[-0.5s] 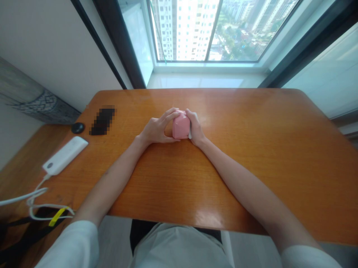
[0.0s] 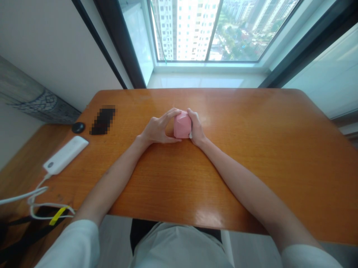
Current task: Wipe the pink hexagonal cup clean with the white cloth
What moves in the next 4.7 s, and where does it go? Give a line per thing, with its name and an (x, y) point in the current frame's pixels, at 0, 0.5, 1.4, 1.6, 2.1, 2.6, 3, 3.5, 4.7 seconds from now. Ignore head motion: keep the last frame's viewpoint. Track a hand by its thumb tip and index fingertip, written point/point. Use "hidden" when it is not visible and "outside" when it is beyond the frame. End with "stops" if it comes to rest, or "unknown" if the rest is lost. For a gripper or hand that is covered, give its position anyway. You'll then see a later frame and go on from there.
left hand: (181, 142)/(179, 112) (182, 141)/(180, 111) (181, 138)/(178, 109) (180, 140)/(181, 112) (181, 141)/(180, 111) (182, 140)/(180, 110) (180, 134)/(179, 112) (180, 135)/(178, 108) (181, 142)/(180, 111)

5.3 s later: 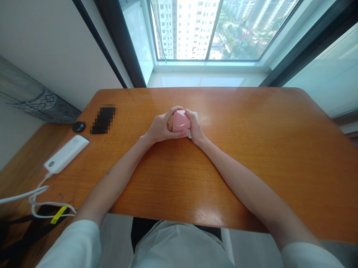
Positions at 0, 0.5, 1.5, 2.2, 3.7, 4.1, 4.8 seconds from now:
left hand: (185, 134)/(181, 110) (184, 130)/(180, 110) (182, 143)/(182, 111) (184, 129)/(180, 114) (184, 139)/(181, 110) (182, 126)/(180, 114) (182, 145)/(184, 111)

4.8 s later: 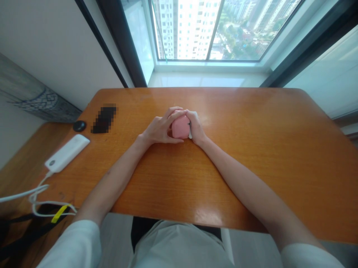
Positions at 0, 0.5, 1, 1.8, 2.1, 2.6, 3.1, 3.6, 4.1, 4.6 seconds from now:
left hand: (183, 145)/(185, 111) (184, 141)/(183, 111) (186, 126)/(182, 112) (183, 141)/(183, 110) (185, 140)/(182, 109) (187, 129)/(181, 111) (182, 145)/(182, 109) (183, 130)/(180, 116) (182, 137)/(181, 110) (184, 141)/(182, 111)

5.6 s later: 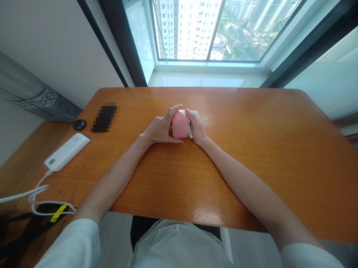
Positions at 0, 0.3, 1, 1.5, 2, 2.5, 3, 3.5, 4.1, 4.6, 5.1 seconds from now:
left hand: (183, 144)/(181, 106) (183, 142)/(180, 108) (184, 129)/(180, 113) (182, 138)/(181, 106) (183, 143)/(183, 110) (186, 138)/(183, 110) (184, 129)/(182, 111) (182, 124)/(181, 112) (181, 132)/(181, 106) (182, 144)/(183, 111) (186, 139)/(183, 110)

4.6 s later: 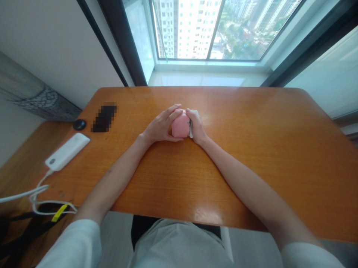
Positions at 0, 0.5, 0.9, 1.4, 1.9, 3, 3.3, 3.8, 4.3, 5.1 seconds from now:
left hand: (182, 143)/(183, 111) (186, 139)/(183, 110) (184, 130)/(182, 109) (182, 142)/(184, 111) (186, 139)/(184, 110) (186, 139)/(183, 110) (183, 132)/(181, 109) (185, 143)/(185, 111) (184, 135)/(182, 105) (187, 132)/(183, 110)

